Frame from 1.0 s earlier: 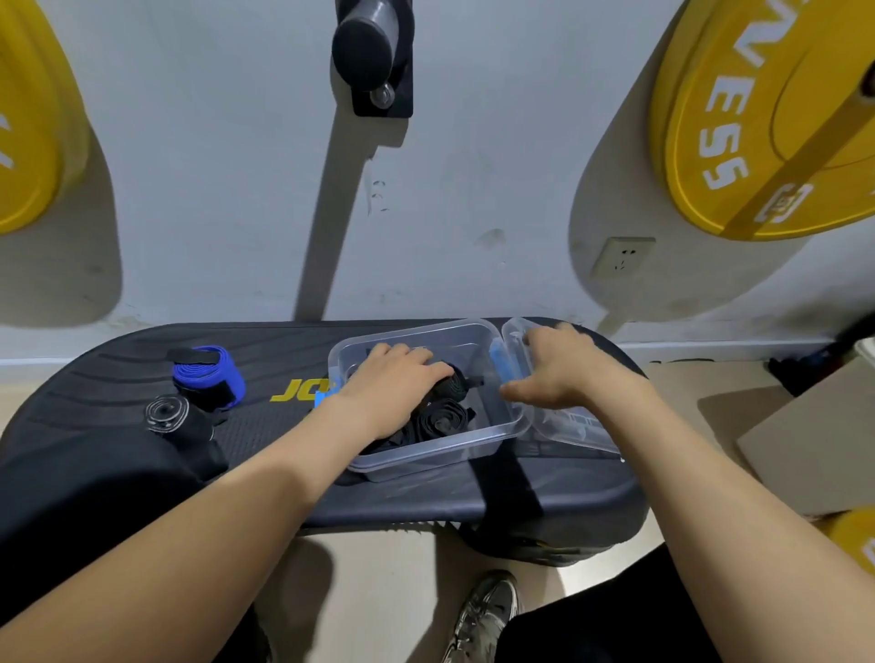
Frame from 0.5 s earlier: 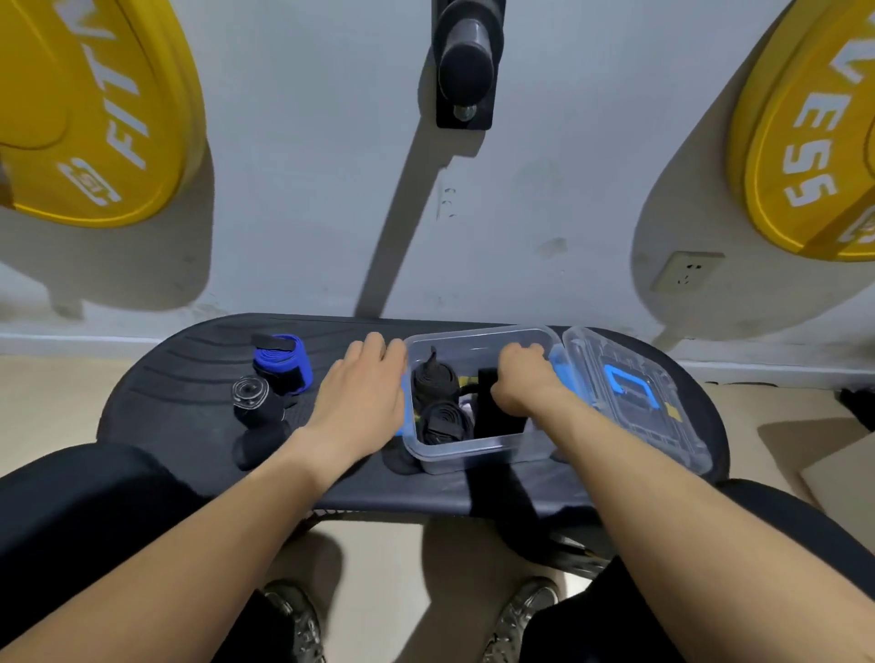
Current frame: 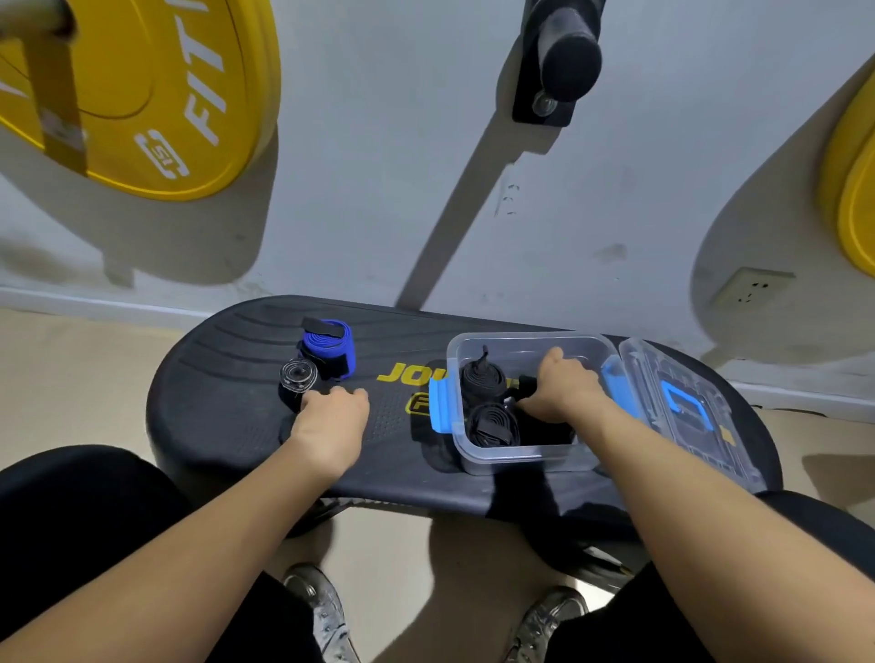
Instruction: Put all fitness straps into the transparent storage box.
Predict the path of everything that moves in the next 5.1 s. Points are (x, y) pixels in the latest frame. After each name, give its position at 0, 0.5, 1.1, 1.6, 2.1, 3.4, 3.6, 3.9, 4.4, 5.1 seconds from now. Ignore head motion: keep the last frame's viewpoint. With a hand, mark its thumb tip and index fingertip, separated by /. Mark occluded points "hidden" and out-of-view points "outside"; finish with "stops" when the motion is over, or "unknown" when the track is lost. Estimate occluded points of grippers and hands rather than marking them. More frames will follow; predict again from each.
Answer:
black rolled strap with white edging: (298, 381) (298, 381) (298, 381) (298, 381) (298, 381) (298, 381) (286, 381) (391, 377) (609, 369) (565, 426)
plain black rolled strap: (288, 431) (380, 395) (522, 341) (586, 384) (541, 387) (522, 380) hidden hidden hidden (537, 378)
left hand: (331, 423)/(346, 400) (374, 414)/(370, 383) (533, 358)/(529, 311) (533, 411)/(556, 378) (515, 443)/(532, 376) (395, 357)/(387, 330) (327, 407)/(310, 364) (389, 363)/(369, 332) (565, 408)/(567, 411) (488, 342)/(497, 356)
right hand: (521, 402)/(557, 366) (521, 406)/(553, 382) (527, 356)/(512, 337) (596, 392)/(605, 379) (554, 401)/(564, 377) (544, 378)/(546, 372) (536, 369)/(546, 374) (518, 364)/(502, 335) (598, 384)/(619, 350) (587, 408)/(574, 399)

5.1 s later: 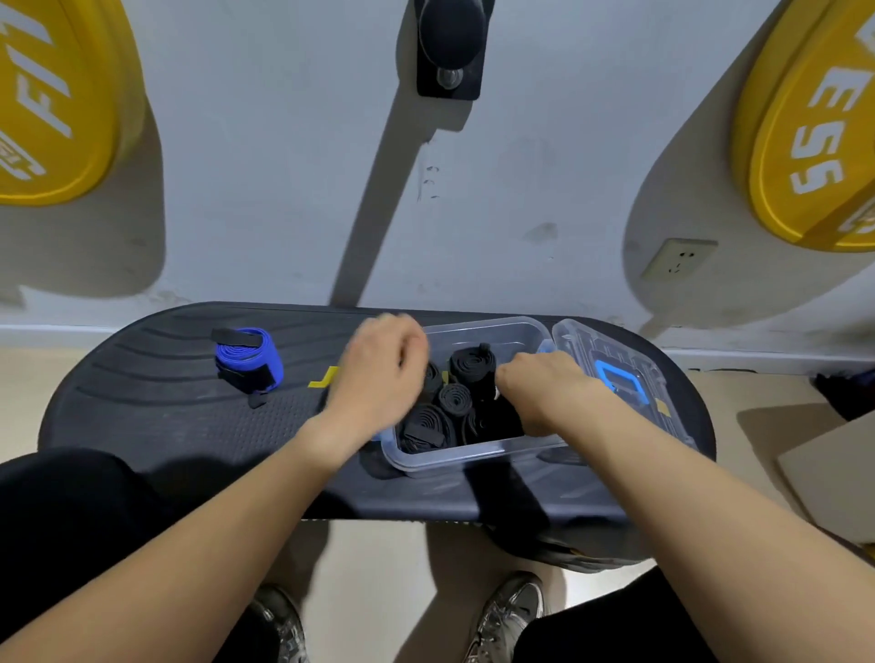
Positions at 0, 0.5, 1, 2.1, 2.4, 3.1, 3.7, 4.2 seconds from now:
blue rolled wrist strap: (247, 360) (269, 326) (546, 322) (530, 338) (506, 356) (514, 367) hidden hidden
transparent box lid with blue handle: (625, 384) (625, 384) (625, 384) (625, 384) (625, 384) (654, 400) (534, 351) (461, 387)
left hand: (411, 340)/(423, 353) (273, 372)/(282, 332) (522, 371)/(535, 301) (530, 395)/(503, 413) (527, 406)/(483, 419) (514, 398)/(498, 338) (443, 300)/(461, 342) (394, 369)/(371, 372)
right hand: (522, 396)/(511, 388) (513, 339)/(502, 328) (502, 364)/(499, 324) (520, 334)/(547, 336) (507, 364)/(528, 348) (549, 375)/(575, 346) (468, 364)/(458, 336) (532, 358)/(567, 336)

